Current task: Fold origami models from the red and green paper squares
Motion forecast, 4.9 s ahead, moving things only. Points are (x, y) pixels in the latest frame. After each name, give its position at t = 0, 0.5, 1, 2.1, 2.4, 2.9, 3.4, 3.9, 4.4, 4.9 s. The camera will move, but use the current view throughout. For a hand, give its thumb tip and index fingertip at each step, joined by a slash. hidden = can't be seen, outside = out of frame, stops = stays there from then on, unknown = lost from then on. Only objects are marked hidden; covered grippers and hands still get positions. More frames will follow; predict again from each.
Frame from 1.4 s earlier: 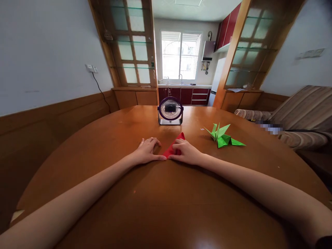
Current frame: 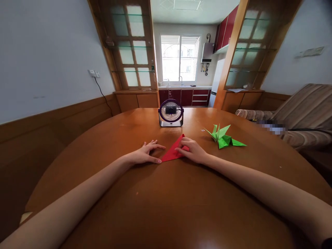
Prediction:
red origami paper: (174, 150) (177, 149) (176, 150) (172, 142) (172, 134) (173, 136) (167, 147) (171, 146) (172, 151) (172, 153)
left hand: (162, 162)/(165, 149) (166, 160)/(164, 152) (170, 157)/(168, 152) (162, 149)/(164, 145) (159, 147)/(164, 145) (165, 147)/(165, 148) (159, 143)/(158, 140) (161, 144)/(161, 141) (161, 154)/(164, 147) (161, 151)/(163, 153)
right hand: (177, 150)/(181, 151) (183, 145)/(180, 139) (181, 146)/(181, 144) (179, 133)/(179, 135) (175, 138)/(178, 141) (176, 142)/(178, 147) (175, 148)/(176, 152) (182, 142)/(178, 140) (187, 149)/(182, 147) (188, 152)/(183, 152)

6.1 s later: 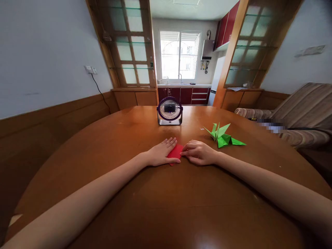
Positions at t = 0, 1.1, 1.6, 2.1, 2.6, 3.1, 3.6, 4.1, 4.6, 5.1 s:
red origami paper: (176, 152) (175, 152) (175, 156) (174, 155) (174, 155) (178, 158) (179, 157) (176, 159) (175, 158) (174, 155)
left hand: (180, 162)/(177, 142) (166, 161)/(169, 154) (166, 158)/(166, 161) (165, 154)/(158, 157) (164, 151)/(154, 154) (176, 161)/(180, 150) (179, 164)/(179, 149) (178, 151)/(178, 149) (170, 152)/(176, 146) (160, 152)/(166, 144)
right hand: (189, 158)/(180, 157) (191, 157)/(186, 159) (187, 157)/(185, 157) (185, 150)/(189, 153) (185, 149)/(190, 152) (184, 150)/(189, 152) (185, 150)/(187, 151) (186, 157)/(180, 156) (189, 158)/(182, 156) (195, 157)/(190, 157)

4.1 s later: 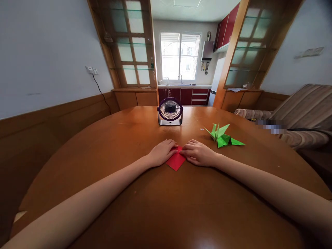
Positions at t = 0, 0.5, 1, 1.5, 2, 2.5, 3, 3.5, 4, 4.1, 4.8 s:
red origami paper: (176, 158) (175, 157) (174, 154) (182, 157) (181, 157) (177, 157) (178, 157) (174, 162) (176, 141) (178, 139) (176, 154)
left hand: (178, 150)/(178, 149) (170, 151)/(176, 146) (160, 152)/(166, 144) (184, 163)/(186, 150) (188, 163)/(191, 151) (174, 155)/(177, 144) (177, 155)/(177, 146) (175, 150)/(172, 150) (170, 131)/(169, 133) (171, 132)/(170, 134) (166, 149)/(171, 151)
right hand: (186, 157)/(180, 155) (188, 157)/(182, 156) (195, 156)/(190, 156) (193, 155)/(191, 157) (193, 155)/(193, 157) (193, 154)/(192, 157) (191, 153)/(191, 155) (185, 154)/(183, 149) (187, 151)/(182, 149) (188, 148)/(184, 148) (189, 166)/(180, 159)

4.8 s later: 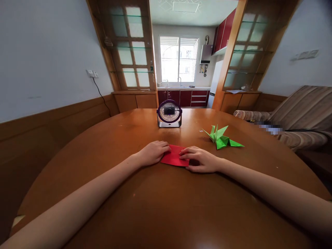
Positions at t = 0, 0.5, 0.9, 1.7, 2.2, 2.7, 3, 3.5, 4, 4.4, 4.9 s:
red origami paper: (175, 156) (177, 156) (177, 152) (178, 151) (178, 151) (182, 150) (183, 150) (181, 149) stops
left hand: (166, 152)/(170, 154) (174, 167)/(176, 156) (169, 159)/(171, 160) (167, 158)/(164, 160) (168, 156)/(160, 155) (179, 157)/(182, 146) (181, 156)/(182, 147) (180, 150)/(183, 147) (178, 151)/(181, 145) (173, 150)/(176, 144) (165, 150)/(168, 144)
right hand: (188, 168)/(179, 161) (188, 167)/(181, 160) (187, 167)/(180, 160) (189, 153)/(196, 157) (189, 152)/(196, 155) (189, 152)/(195, 155) (189, 152)/(193, 153) (189, 156)/(179, 155) (190, 157)/(181, 156) (196, 157)/(189, 158) (198, 156)/(195, 160)

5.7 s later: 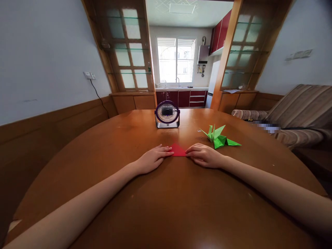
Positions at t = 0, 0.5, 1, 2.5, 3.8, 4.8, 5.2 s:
red origami paper: (178, 151) (179, 156) (177, 157) (173, 148) (169, 148) (167, 157) (166, 162)
left hand: (165, 157)/(176, 155) (173, 159)/(180, 155) (177, 164)/(180, 154) (168, 140)/(174, 140) (160, 138)/(166, 140) (170, 147)/(171, 148) (170, 144)/(170, 149)
right hand: (193, 158)/(186, 157) (189, 162)/(186, 165) (188, 162)/(186, 164) (181, 146)/(178, 143) (179, 147)/(173, 142) (174, 152)/(175, 148) (171, 155)/(175, 158)

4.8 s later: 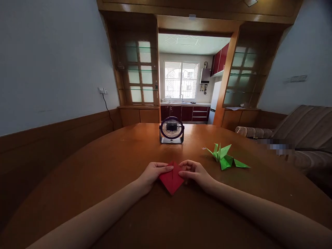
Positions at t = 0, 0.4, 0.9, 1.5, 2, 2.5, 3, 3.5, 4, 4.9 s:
red origami paper: (172, 179) (171, 186) (172, 185) (174, 176) (176, 172) (175, 160) (177, 160) (177, 164) (170, 168) (178, 172)
left hand: (175, 167)/(175, 168) (175, 165)/(174, 170) (176, 167)/(175, 171) (173, 161)/(174, 161) (170, 159)/(171, 158) (160, 153)/(156, 154) (158, 156)/(156, 155) (169, 165)/(163, 156) (164, 161)/(156, 152) (175, 170)/(169, 159)
right hand: (179, 174)/(180, 169) (176, 178)/(180, 180) (177, 176)/(179, 179) (181, 167)/(179, 168) (184, 165)/(182, 163) (191, 157)/(191, 159) (194, 156)/(195, 158) (193, 157)/(197, 158) (185, 169)/(188, 168) (179, 167)/(180, 170)

